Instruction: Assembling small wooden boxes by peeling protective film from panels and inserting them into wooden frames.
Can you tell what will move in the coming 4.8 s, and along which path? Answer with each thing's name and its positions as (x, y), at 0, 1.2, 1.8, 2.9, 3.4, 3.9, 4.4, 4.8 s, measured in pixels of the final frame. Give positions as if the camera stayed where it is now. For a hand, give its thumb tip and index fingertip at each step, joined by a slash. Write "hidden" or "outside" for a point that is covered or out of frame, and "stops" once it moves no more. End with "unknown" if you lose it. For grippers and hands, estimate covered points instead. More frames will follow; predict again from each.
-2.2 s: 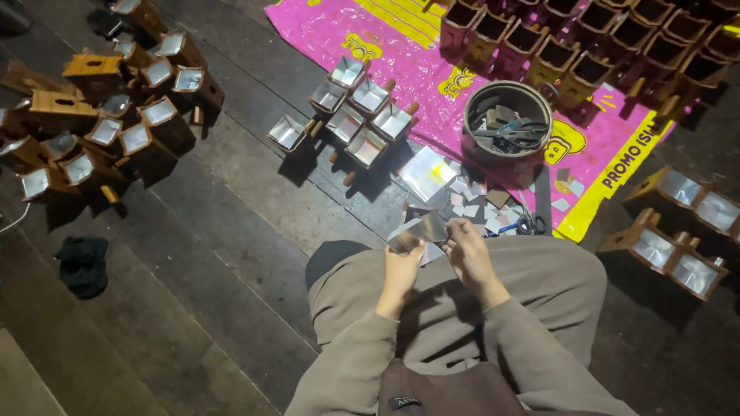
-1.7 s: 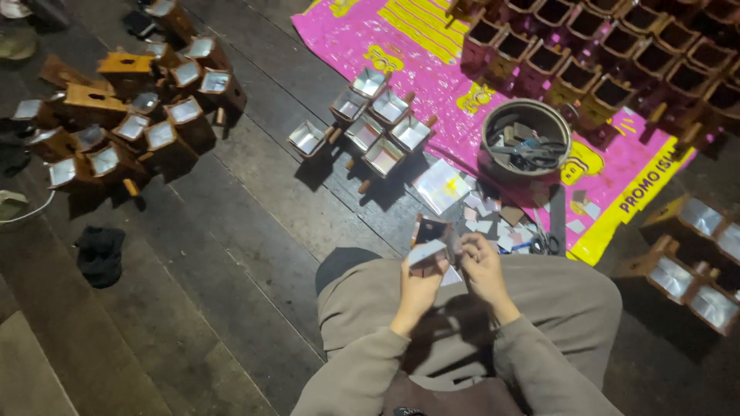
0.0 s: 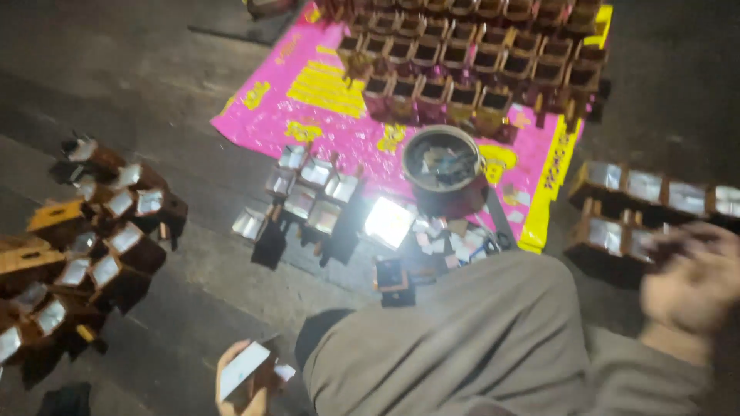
folded silver sheet with white backing: (251, 370) (440, 298) (397, 324) (405, 320) (404, 310) (400, 308) (404, 289) (401, 291)
left hand: (254, 378)/(233, 356) (428, 293)/(430, 290) (397, 322)/(392, 326) (400, 307)/(394, 323) (401, 297)/(396, 312) (393, 303)/(390, 305) (393, 302)/(353, 275) (407, 302)/(392, 279)
right hand: (664, 243)/(669, 227) (478, 278)/(470, 281) (438, 300)/(444, 299) (435, 297)/(445, 289) (429, 289)/(442, 276) (433, 277)/(443, 276) (428, 280)/(428, 278) (429, 279)/(421, 281)

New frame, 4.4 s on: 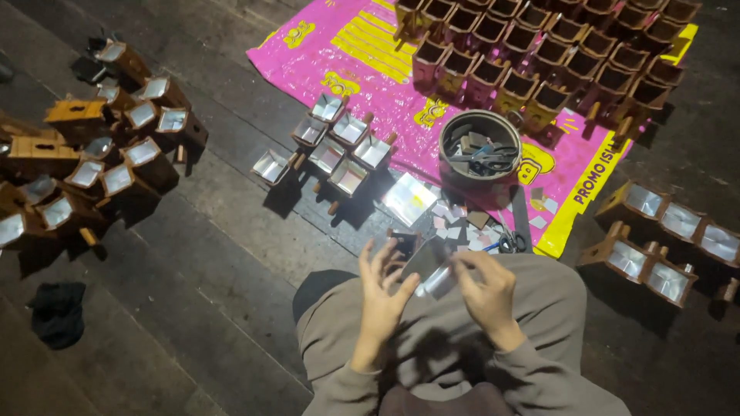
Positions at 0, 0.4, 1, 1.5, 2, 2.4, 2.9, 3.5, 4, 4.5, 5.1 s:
folded silver sheet with white backing: (429, 265) (422, 266) (424, 266) (413, 272) (413, 273) (410, 276) (421, 294) (440, 315) (449, 332) (448, 328) (433, 321)
left hand: (417, 275)/(378, 240) (423, 278)/(414, 253) (434, 269)/(416, 259) (428, 271)/(410, 265) (424, 271)/(407, 266) (423, 276)/(404, 269) (429, 327)/(414, 278) (439, 320)/(433, 310) (431, 350)/(440, 332) (445, 338)/(442, 325) (426, 320)/(427, 317)
right hand: (455, 261)/(455, 259) (456, 260)/(447, 261) (465, 259)/(468, 260) (452, 263)/(460, 259) (448, 265)/(459, 255) (438, 269)/(453, 261) (448, 278)/(445, 279) (478, 313)/(472, 305) (495, 322)/(519, 331) (497, 317)/(509, 321) (473, 308)/(494, 308)

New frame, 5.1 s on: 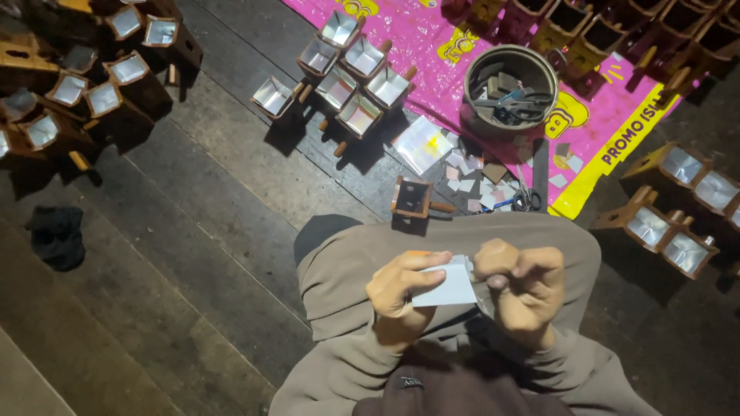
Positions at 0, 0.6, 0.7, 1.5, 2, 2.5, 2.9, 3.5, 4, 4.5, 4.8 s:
folded silver sheet with white backing: (449, 284) (450, 265) (448, 260) (440, 238) (446, 210) (446, 221) (437, 231) (437, 223) stops
left hand: (441, 284)/(442, 280) (444, 270)/(443, 256) (447, 263)/(443, 255) (441, 232)/(437, 229) (460, 234)/(437, 204) (456, 239)/(460, 230) (460, 236)/(463, 228) (464, 228)/(457, 223) (458, 225)/(449, 244) (454, 230)/(446, 228) (451, 227)/(444, 224)
right hand: (494, 274)/(520, 277) (491, 257)/(517, 256) (490, 255)/(517, 251) (468, 251)/(471, 225) (476, 208)/(482, 210) (484, 221)/(478, 217) (483, 239)/(472, 230) (489, 230)/(474, 218) (486, 218)/(485, 214) (480, 218)/(485, 213) (476, 215)/(483, 212)

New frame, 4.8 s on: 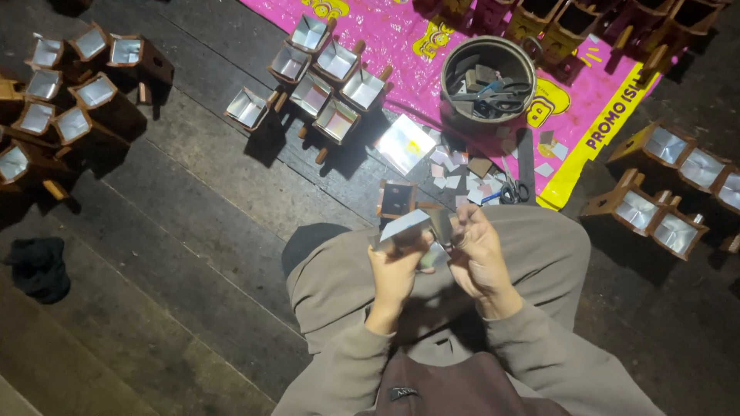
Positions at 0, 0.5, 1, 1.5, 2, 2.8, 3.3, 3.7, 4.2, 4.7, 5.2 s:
folded silver sheet with white backing: (413, 231) (415, 230) (429, 252) (428, 280) (438, 293) (437, 288) (434, 276) (423, 275) (429, 257) (412, 252) (410, 198)
left hand: (433, 236)/(426, 232) (424, 224)/(416, 221) (446, 263)/(434, 254) (433, 267)/(411, 272) (419, 280)/(418, 292) (441, 273)/(424, 285) (437, 267)/(420, 276) (427, 266)/(411, 274) (430, 248)/(416, 255) (410, 236)/(390, 212) (431, 216)/(403, 188)
right hand: (455, 224)/(464, 219) (463, 213)/(473, 207) (455, 227)/(455, 226) (460, 254)/(461, 262) (489, 285)/(479, 270) (482, 253)/(491, 258) (474, 249)/(490, 251) (454, 254)/(475, 256) (460, 235)/(479, 241) (437, 230)/(439, 210) (446, 198)/(449, 199)

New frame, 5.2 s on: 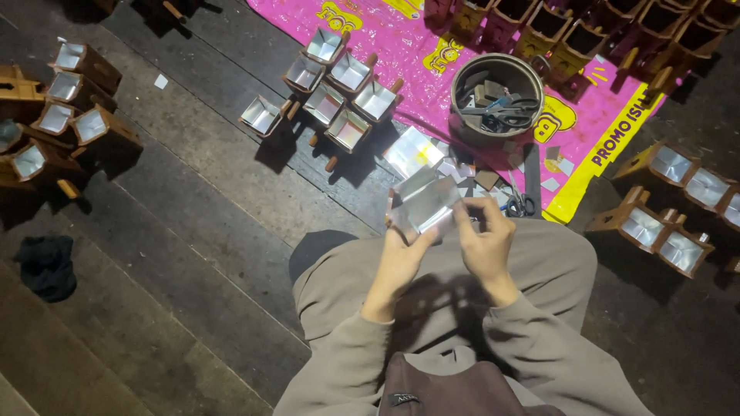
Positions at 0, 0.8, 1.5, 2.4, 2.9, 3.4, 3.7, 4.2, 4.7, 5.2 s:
folded silver sheet with white backing: (424, 203) (427, 224) (426, 222) (414, 228) (437, 242) (440, 283) (439, 282) (438, 268) (435, 263) (426, 248)
left hand: (446, 222)/(417, 194) (445, 232)/(439, 221) (440, 228)/(431, 218) (431, 232)/(421, 227) (438, 244)/(417, 231) (446, 290)/(424, 303) (446, 284)/(424, 300) (446, 262)/(421, 285) (442, 254)/(419, 273) (431, 242)/(415, 259)
right hand: (459, 205)/(462, 206) (477, 212)/(473, 216) (469, 219)/(478, 212) (454, 226)/(471, 216) (472, 217)/(462, 222) (492, 301)/(475, 284) (492, 275)/(497, 279) (485, 258)/(494, 257) (473, 255)/(489, 255) (462, 245)/(481, 236)

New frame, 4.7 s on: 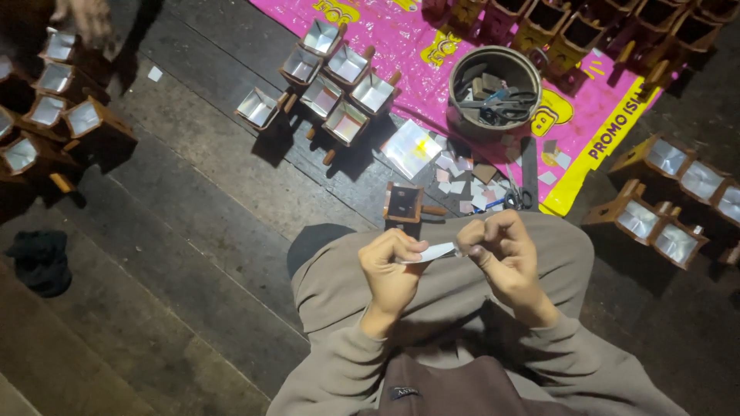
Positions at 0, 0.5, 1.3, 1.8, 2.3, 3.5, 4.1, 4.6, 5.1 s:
folded silver sheet with white backing: (434, 252) (424, 238) (417, 232) (419, 240) (419, 254) (411, 225) (410, 216) stops
left hand: (440, 243)/(418, 262) (429, 231)/(413, 249) (419, 226)/(403, 234) (417, 232)/(405, 219) (413, 245)/(404, 237) (402, 208)/(393, 202) (396, 195)/(390, 196) stops
right hand: (471, 243)/(487, 243) (460, 235)/(479, 225) (445, 214)/(465, 205) (433, 225)/(444, 200) (418, 244)/(421, 229) (406, 200)/(419, 197) (417, 198)/(417, 191) (417, 201)/(417, 189) (409, 204)/(413, 189)

